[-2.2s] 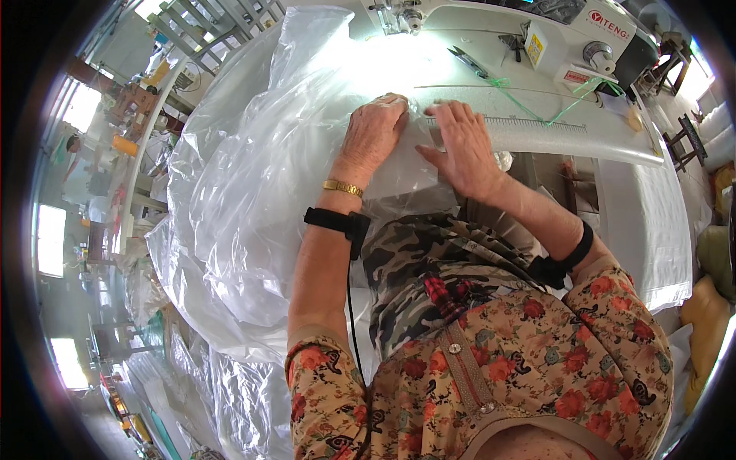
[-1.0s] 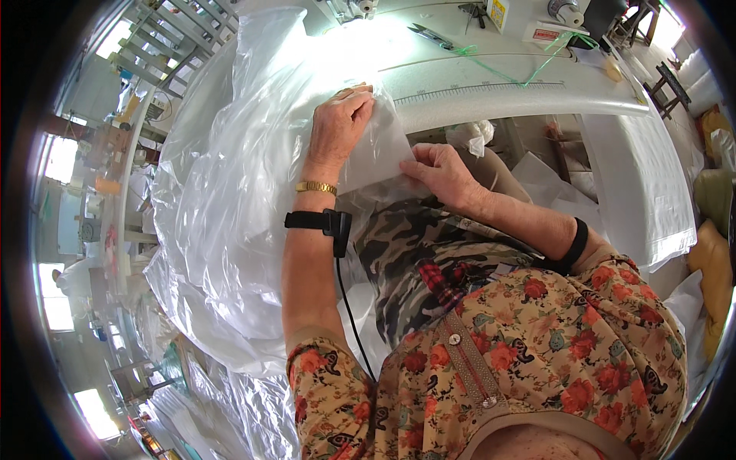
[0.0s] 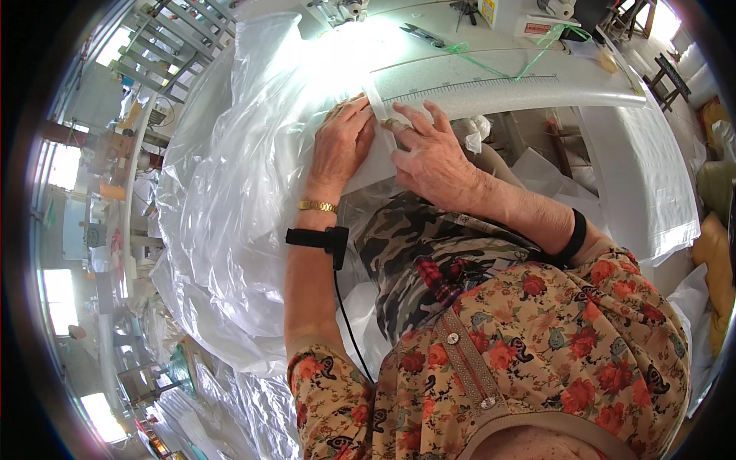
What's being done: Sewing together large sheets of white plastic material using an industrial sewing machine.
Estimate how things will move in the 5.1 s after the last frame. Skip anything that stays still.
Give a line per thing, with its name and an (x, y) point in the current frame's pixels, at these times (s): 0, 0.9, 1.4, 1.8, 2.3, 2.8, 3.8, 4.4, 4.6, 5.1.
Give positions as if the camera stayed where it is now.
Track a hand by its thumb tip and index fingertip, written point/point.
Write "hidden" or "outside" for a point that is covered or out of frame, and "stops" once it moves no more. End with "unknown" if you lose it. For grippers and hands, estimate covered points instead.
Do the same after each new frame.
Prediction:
left hand: (371, 120)/(372, 109) (366, 132)/(376, 115) (366, 132)/(376, 114) (351, 117)/(347, 91) (332, 93)/(330, 98) (317, 86)/(316, 95) (339, 76)/(332, 75) (320, 71)/(315, 74) (320, 68)/(315, 71) (337, 72)/(331, 73)
right hand: (401, 175)/(401, 158) (370, 84)/(368, 69) (372, 89)/(370, 72) (370, 97)/(361, 80) (375, 112)/(377, 100) (358, 83)/(369, 66) (353, 78)/(364, 66) (357, 74)/(358, 65) (349, 86)/(357, 73) (353, 76)/(359, 69)

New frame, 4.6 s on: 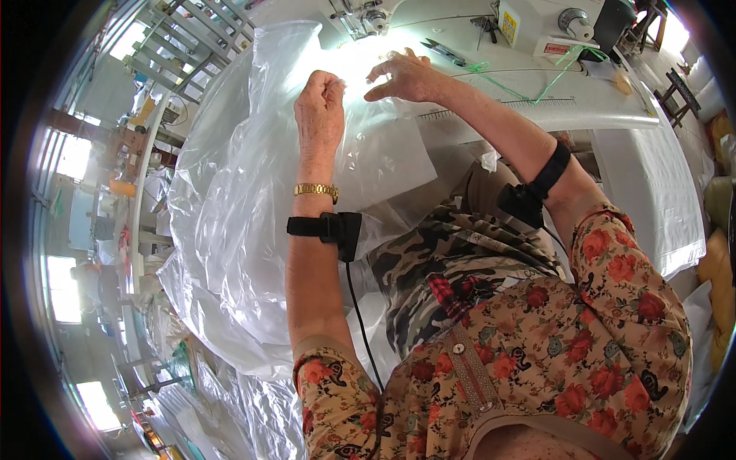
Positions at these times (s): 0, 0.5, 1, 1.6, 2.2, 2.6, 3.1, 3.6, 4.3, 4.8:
large translucent white plastic sheet: (265, 195) (268, 194) (270, 196) (273, 196) (276, 193) stops
left hand: (340, 82)/(335, 84) (357, 87)/(351, 88) (368, 107)/(368, 104) (382, 106)/(377, 105) (379, 108)/(378, 107) (378, 107)/(375, 107) (379, 101)/(379, 102) (383, 106)/(382, 106) (383, 111)/(381, 108) (388, 113)/(385, 110)
right hand: (368, 101)/(376, 87) (372, 91)/(377, 83) (386, 91)/(391, 77) (418, 224)/(416, 211) (420, 179)/(421, 196) (418, 195)/(420, 202) (385, 204)/(385, 214) (378, 210)/(376, 216) (413, 176)/(406, 188) (416, 188)/(409, 200)

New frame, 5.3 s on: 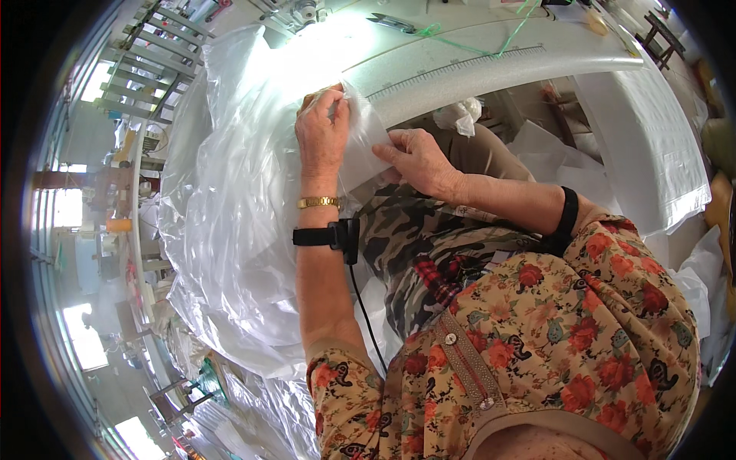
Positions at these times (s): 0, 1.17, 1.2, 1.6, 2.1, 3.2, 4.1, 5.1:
large translucent white plastic sheet: (251, 200) (256, 205) (256, 205) (249, 199) (238, 190) (232, 204) stops
left hand: (345, 101)/(343, 96) (340, 119)/(345, 98) (340, 119)/(346, 98) (345, 124)/(352, 101) (326, 103)/(336, 85) (342, 104)/(330, 88) (338, 96)/(353, 78) (329, 105)/(340, 100)
right hand: (374, 147)/(384, 159) (386, 161)/(395, 152) (387, 161)/(396, 152) (351, 93)/(354, 80) (343, 78)/(347, 70) (347, 76)/(350, 62) (364, 84)/(375, 76) (369, 95)/(365, 84)

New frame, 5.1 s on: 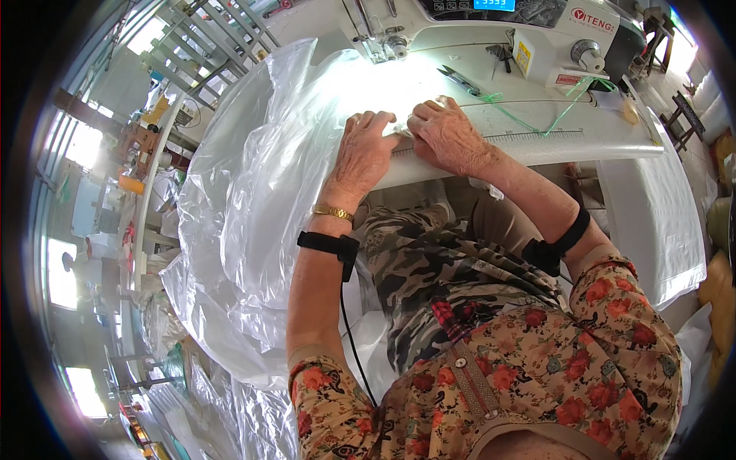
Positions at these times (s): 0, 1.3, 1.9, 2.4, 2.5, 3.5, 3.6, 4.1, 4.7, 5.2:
large translucent white plastic sheet: (267, 207) (260, 190) (250, 194) (251, 189) (252, 188) (252, 176) (255, 175) (256, 175) (256, 177) (237, 200)
left hand: (386, 141)/(395, 139) (389, 118)/(386, 107) (382, 113)/(378, 110) (383, 108)/(379, 103) (380, 107)/(374, 102) (374, 114)/(374, 110) (374, 116)/(374, 111) (371, 108)/(366, 106) (368, 109)/(364, 108) (372, 108)/(375, 107)
right hand: (422, 142)/(421, 131) (419, 114)/(416, 111) (405, 112)/(400, 102) (396, 99)/(404, 96) (397, 98)/(400, 94) (403, 106)/(400, 104) (403, 102)/(406, 101) (406, 108)/(408, 107) (414, 105)/(408, 100) (415, 105)/(411, 100)

